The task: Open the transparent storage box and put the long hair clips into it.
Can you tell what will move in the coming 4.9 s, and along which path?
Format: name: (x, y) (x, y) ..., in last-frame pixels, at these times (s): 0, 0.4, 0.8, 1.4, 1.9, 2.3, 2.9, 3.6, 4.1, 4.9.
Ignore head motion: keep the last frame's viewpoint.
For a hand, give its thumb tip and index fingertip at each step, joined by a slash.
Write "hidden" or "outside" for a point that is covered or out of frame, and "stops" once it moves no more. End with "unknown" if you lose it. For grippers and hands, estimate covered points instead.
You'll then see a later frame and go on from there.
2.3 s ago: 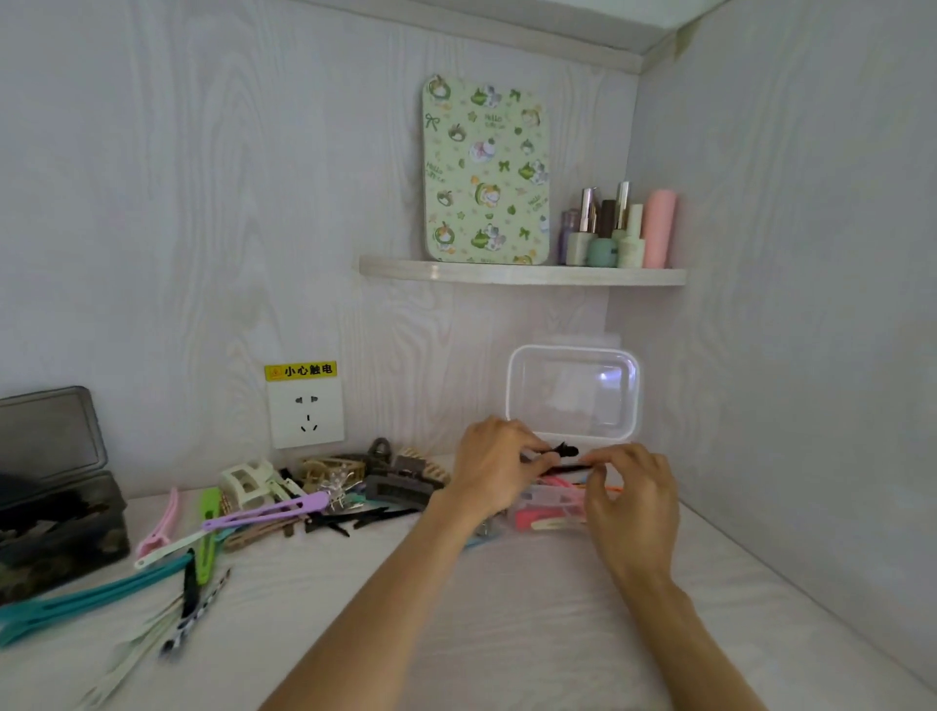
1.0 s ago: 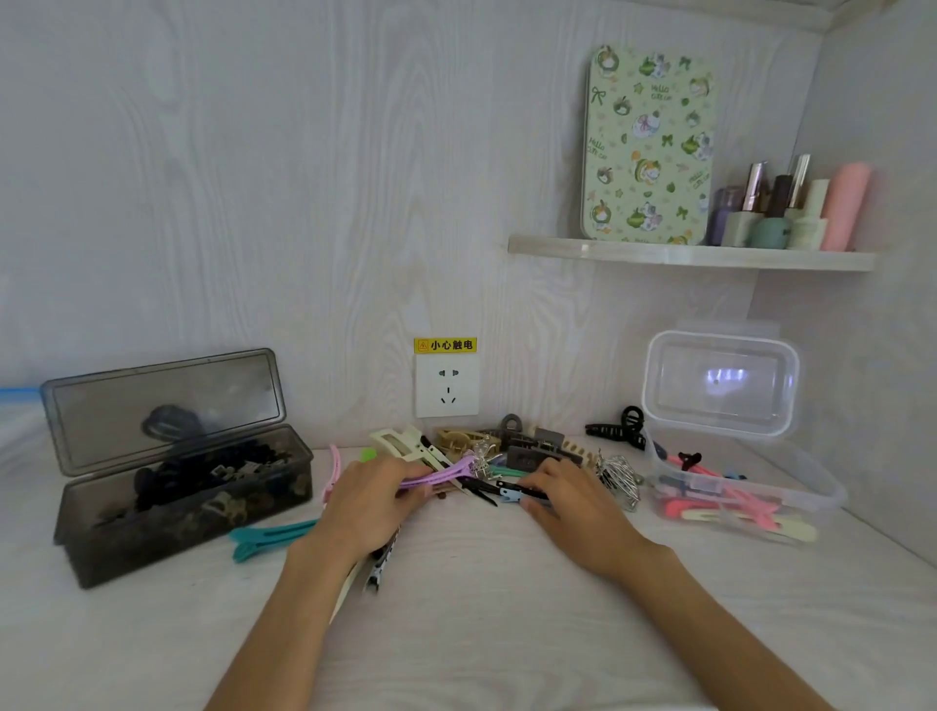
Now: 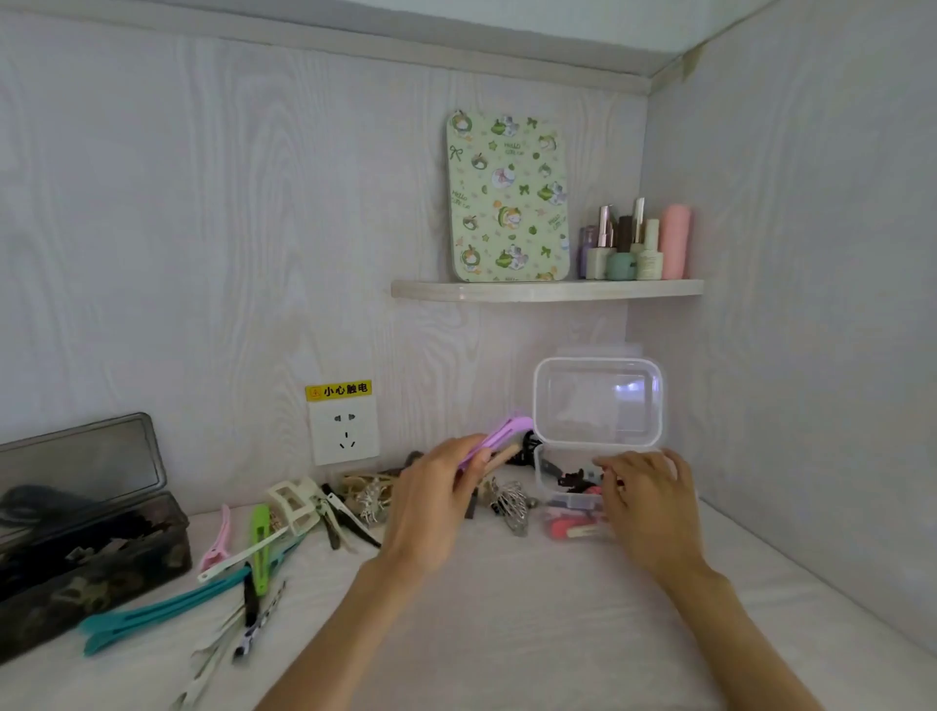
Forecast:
long purple hair clip: (498, 438) (600, 461) (589, 466) (571, 474) stops
bunch of black and yellow hair clips: (348, 516) (348, 516) (348, 516) (335, 511) (406, 559) (414, 554) (421, 548) (578, 433) hidden hidden
slim white hair clips: (209, 657) (209, 657) (209, 657) (209, 657) (209, 657) (209, 657) (290, 578) (324, 585) (318, 584) (321, 578)
slim brown hair clip: hidden hidden hidden hidden (375, 546) (375, 546) (375, 546) (375, 546) (375, 546) (440, 559)
left hand: (484, 449)/(491, 431) (596, 457)/(602, 450) (452, 514)/(462, 487) (294, 609)/(240, 607) (320, 573)/(321, 563) (258, 654)/(266, 601) (315, 604)/(320, 559) (321, 596)/(316, 572) (326, 589)/(323, 574) (329, 590)/(328, 577)
right hand: (615, 477)/(598, 475) (631, 482)/(620, 451) (586, 489)/(576, 481) (321, 527)/(345, 506) (396, 568)/(391, 556) (406, 559)/(402, 536) (410, 553)/(408, 533) (580, 451)/(583, 428) (453, 505)/(453, 488) (452, 571)/(447, 557)

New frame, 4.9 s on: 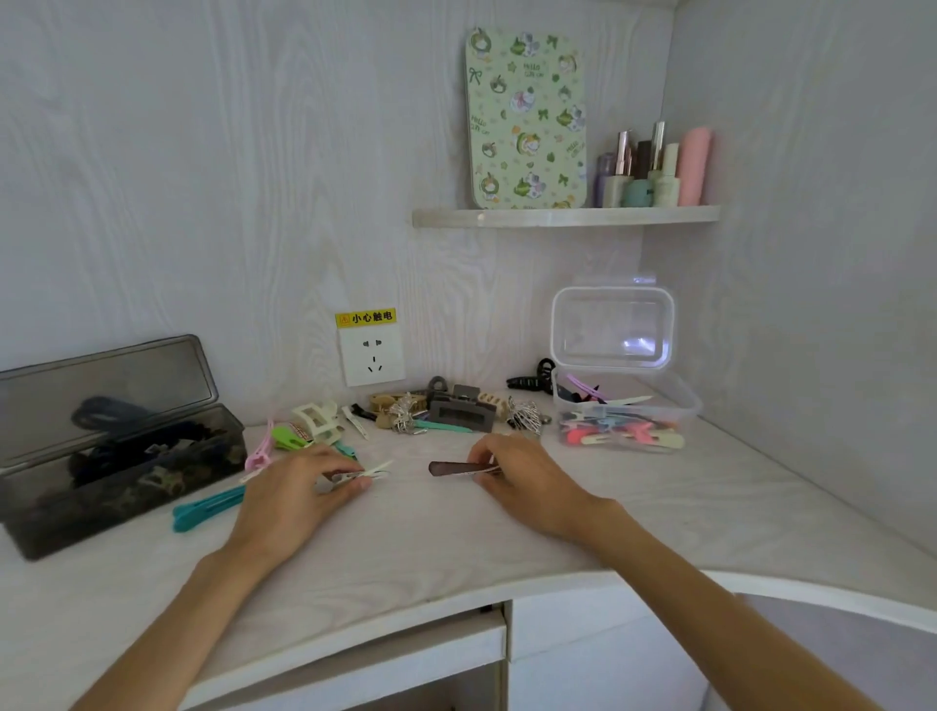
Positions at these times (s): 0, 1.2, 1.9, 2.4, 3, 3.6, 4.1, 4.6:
long lime green hair clip: (290, 438) (290, 438) (310, 450) (436, 451) (589, 366) (573, 374) (558, 381) (558, 381)
long teal hair clip: (209, 509) (209, 509) (278, 476) (320, 472) (387, 451) (622, 395) stops
long pink hair clip: (261, 449) (261, 449) (261, 449) (261, 449) (261, 449) (261, 449) (274, 437) (287, 425)
left hand: (369, 481)/(366, 472) (488, 405)/(492, 386) (273, 472)/(278, 452) (328, 468)/(325, 457) (396, 453)/(397, 438) (624, 376)/(605, 363) (302, 442)/(298, 413) (299, 447)/(302, 410)
right hand: (474, 469)/(469, 458) (634, 392)/(617, 392) (321, 459)/(325, 447) (463, 456)/(452, 439) (634, 391)/(616, 383) (649, 393)/(654, 354) (621, 389)/(616, 368) (363, 425)/(364, 412)

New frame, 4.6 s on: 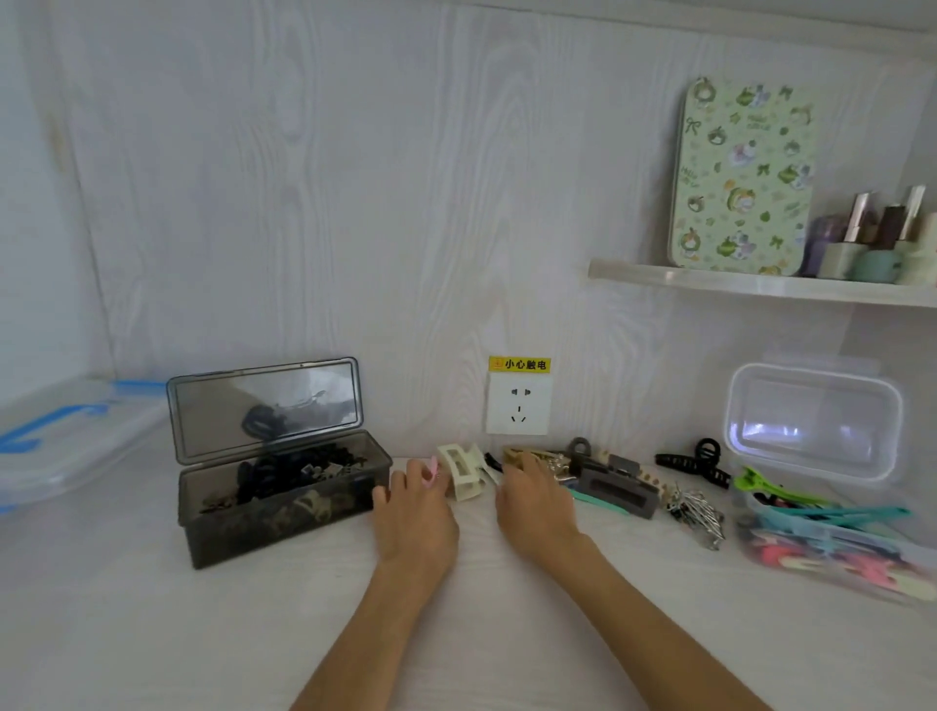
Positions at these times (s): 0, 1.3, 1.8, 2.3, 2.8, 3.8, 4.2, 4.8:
long pink hair clip: (432, 468) (429, 441) (607, 462) (849, 474) (850, 509) stops
pair of white and black hair clips: (490, 466) (532, 503) (735, 492) (840, 500) (840, 500) hidden hidden hidden
gray rectangular claw clip: (616, 488) (616, 488) (616, 488) (616, 488) (606, 486) (583, 481) (541, 516) (451, 512)
mint green hair clip: (597, 503) (597, 503) (597, 503) (597, 503) hidden hidden (590, 493) (576, 499)
left hand: (441, 494)/(445, 453) (419, 459)/(423, 445) (581, 492)/(599, 470) (831, 487)/(838, 455) (717, 463)/(732, 439) (516, 442)/(514, 455) (550, 477)/(538, 496) (525, 461)/(520, 456)
right hand: (507, 482)/(505, 466) (546, 501)/(542, 494) (777, 514)/(766, 501) (922, 515)/(894, 489) outside/(906, 482) (613, 485)/(609, 486) (591, 494)/(596, 480) (582, 495)/(583, 488)

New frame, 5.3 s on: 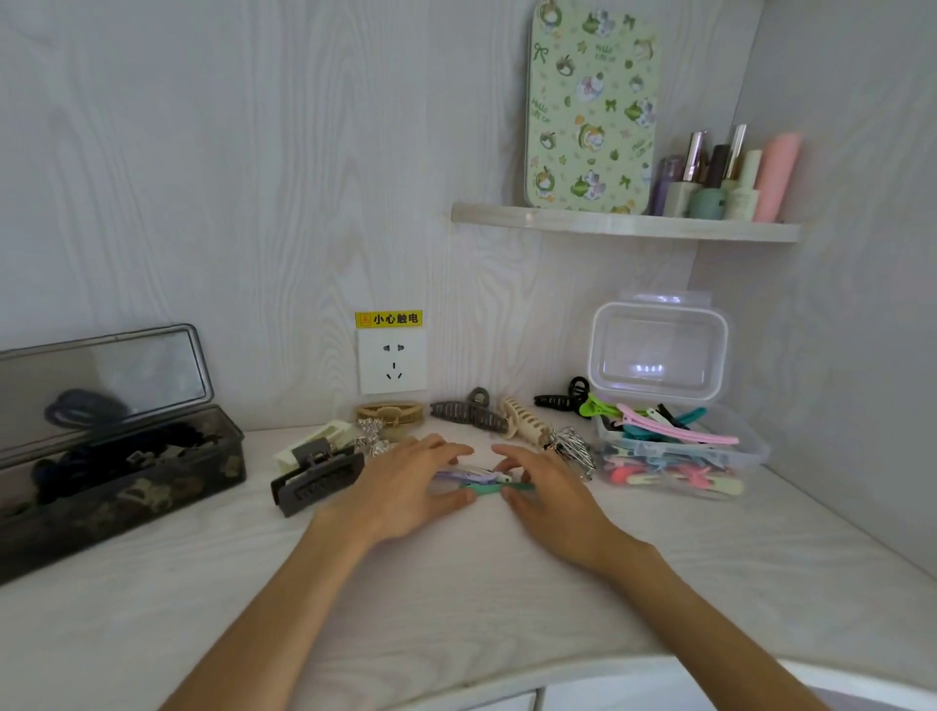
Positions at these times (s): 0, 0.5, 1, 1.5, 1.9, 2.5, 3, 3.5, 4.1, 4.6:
small clear box with hinged lid: (674, 446) (674, 446) (674, 446) (674, 446) (668, 434) (695, 453) (700, 444) stops
mint green hair clip: (495, 487) (490, 487) (508, 485) (663, 404) hidden hidden hidden hidden hidden hidden
slim lilac hair clip: (466, 475) (458, 476) (461, 477) (601, 387) hidden hidden hidden hidden hidden hidden
beige toothed claw clip: (526, 422) (526, 422) (526, 422) (526, 422) (526, 422) (526, 422) (526, 422) (502, 442) (489, 451) (489, 451)
gray looped claw clip: (470, 410) (470, 410) (470, 410) (470, 410) (470, 410) (470, 410) (467, 408) (410, 412) (401, 412) (401, 412)
small pale hair clip: hidden hidden hidden hidden hidden hidden hidden hidden (484, 427) (680, 391)
left hand: (479, 489)/(474, 445) (478, 491)/(476, 466) (458, 478)/(461, 471) (586, 384)/(599, 383) (627, 407)/(637, 383) (646, 402)/(627, 408) (471, 429)/(483, 391) (417, 413)/(427, 419) (476, 420)/(479, 422) (653, 389)/(669, 387)
right hand: (503, 482)/(489, 440) (503, 476)/(497, 470) (525, 465)/(515, 463) (702, 382)/(690, 382) (721, 417)/(691, 403) (772, 448)/(744, 450) (594, 379)/(581, 374) (527, 441)/(501, 423) (509, 422)/(491, 420) (710, 394)/(704, 386)

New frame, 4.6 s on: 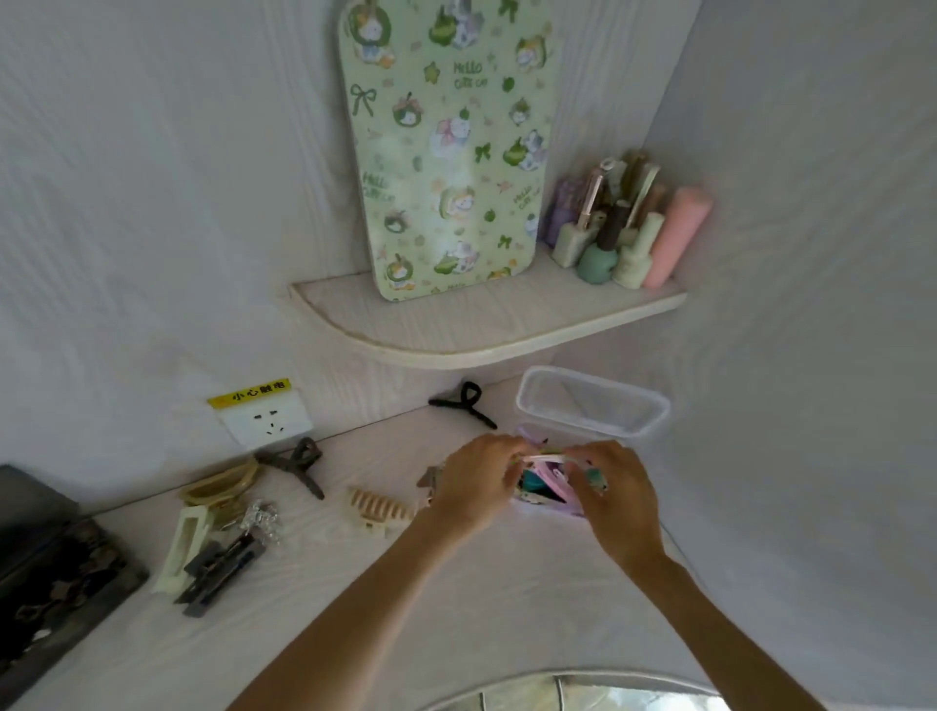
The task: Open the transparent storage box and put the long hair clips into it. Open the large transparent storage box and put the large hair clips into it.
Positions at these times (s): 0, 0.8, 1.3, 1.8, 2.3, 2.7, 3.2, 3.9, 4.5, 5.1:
smoky gray box of small clips: (42, 607) (42, 607) (42, 607) (42, 607) (42, 607) (42, 607) (19, 613) outside outside outside
large clear box with blue latches: hidden outside outside outside outside outside (161, 678) outside outside outside
clear lid with blue handle: hidden outside outside outside outside outside (170, 642) (76, 700) (42, 695) (24, 708)
left hand: (522, 457)/(538, 446) (319, 538)/(338, 520) outside outside outside outside outside outside outside outside
right hand: (569, 463)/(565, 454) (381, 504)/(356, 513) outside outside outside outside/(61, 661) (209, 573)/(220, 554) (105, 633)/(136, 592) (143, 611)/(158, 590) (58, 686)/(122, 620)

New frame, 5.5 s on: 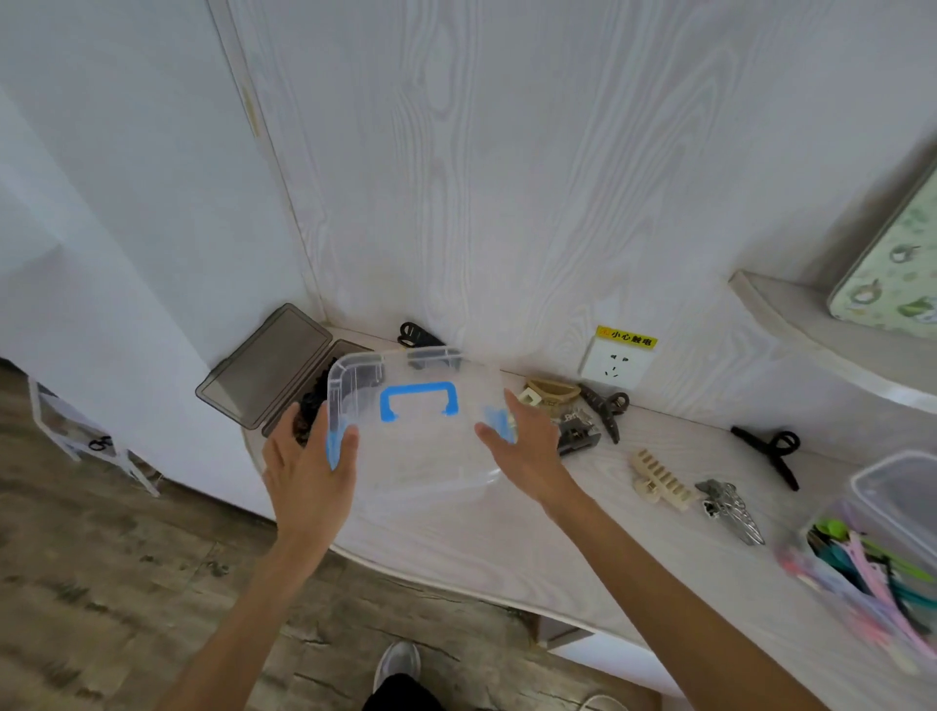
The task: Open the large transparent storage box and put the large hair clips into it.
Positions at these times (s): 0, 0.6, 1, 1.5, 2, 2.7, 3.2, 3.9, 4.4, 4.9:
clear lid with blue handle: (419, 410) (595, 557) (600, 548) stops
gray rectangular claw clip: (575, 434) (575, 434) (575, 434) (575, 434) (575, 434) (575, 434) (557, 420) (524, 395) (445, 470) hidden
large black claw clip: (426, 343) (426, 343) (426, 343) (425, 345) (425, 323) (394, 448) (413, 457) stops
left hand: (349, 428)/(329, 400) (548, 546)/(524, 516) (542, 460)/(549, 451) (386, 340)/(392, 316) (416, 304)/(416, 292) (368, 446)/(351, 404) (388, 442)/(349, 404) (438, 472)/(422, 413) (430, 460)/(424, 431) (544, 382)/(540, 375)
right hand: (477, 419)/(505, 387) (680, 567)/(685, 569) (630, 477)/(630, 468) (439, 356)/(438, 327) (445, 343)/(450, 345) (403, 446)/(418, 445) (522, 397)/(507, 396) (517, 418)/(547, 386) (451, 445)/(446, 440) (597, 420)/(612, 399)

